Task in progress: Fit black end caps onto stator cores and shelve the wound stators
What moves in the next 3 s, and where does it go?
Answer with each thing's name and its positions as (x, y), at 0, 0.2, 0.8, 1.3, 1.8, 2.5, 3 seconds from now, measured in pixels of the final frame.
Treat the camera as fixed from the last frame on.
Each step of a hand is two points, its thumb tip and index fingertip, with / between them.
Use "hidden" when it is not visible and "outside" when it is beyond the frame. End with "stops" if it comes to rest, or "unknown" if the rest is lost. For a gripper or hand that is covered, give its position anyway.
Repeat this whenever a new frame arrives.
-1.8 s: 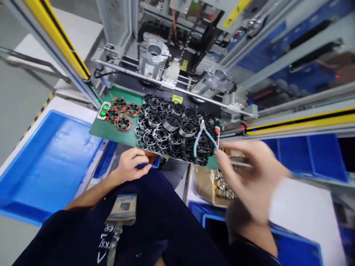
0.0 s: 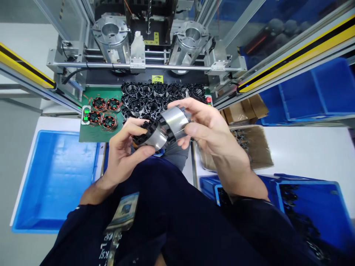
steel stator core with black end caps: (175, 123) (171, 119) (199, 10) (196, 25) (194, 26) stops
steel stator core with black end caps: (151, 137) (150, 133) (138, 129) (136, 131) (138, 137) (138, 150) (141, 135)
left hand: (152, 149)/(148, 140) (152, 143)/(147, 135) (130, 131)/(132, 127) (122, 132)/(127, 128) (115, 135)/(125, 125) (121, 156)/(128, 130) (101, 127)/(129, 119)
right hand: (181, 126)/(168, 106) (173, 126)/(164, 106) (186, 30)/outside (194, 44)/(190, 22) unknown

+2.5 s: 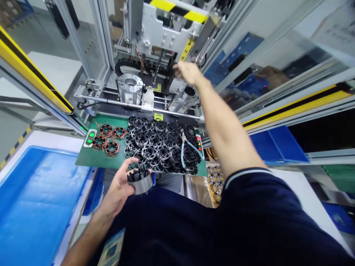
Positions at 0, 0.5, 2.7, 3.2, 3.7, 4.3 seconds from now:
steel stator core with black end caps: (140, 180) (146, 165) (130, 81) stops
left hand: (132, 188)/(135, 161) (120, 158)/(138, 151) (83, 150)/(81, 151) (82, 149)/(81, 151) (85, 150)/(80, 149) (85, 150)/(85, 149)
right hand: (173, 63)/(172, 74) (134, 134)/(139, 131) (102, 53)/(111, 65) (104, 53)/(109, 63) (125, 43)/(124, 64) (173, 77)/(173, 78)

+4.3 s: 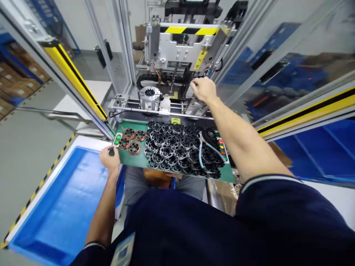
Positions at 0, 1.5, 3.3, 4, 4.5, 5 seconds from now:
copper-wound stator with loose leads: (134, 147) (146, 200) hidden (157, 188) (163, 206) (160, 201)
left hand: (114, 149)/(114, 149) (158, 216)/(151, 191) unknown
right hand: (189, 83)/(190, 84) (196, 201)/(193, 190) (167, 207)/(170, 205) (161, 207)/(166, 206) (173, 199)/(172, 200) (169, 205)/(172, 203)

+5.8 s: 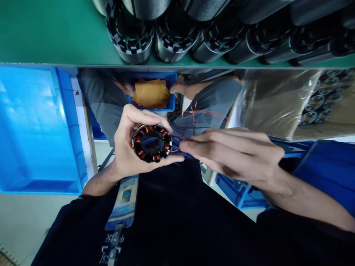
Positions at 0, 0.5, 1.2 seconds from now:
copper-wound stator with loose leads: (151, 143) (157, 147) (162, 143)
left hand: (191, 168)/(165, 126) (185, 166)/(169, 130) (195, 146)/(185, 119)

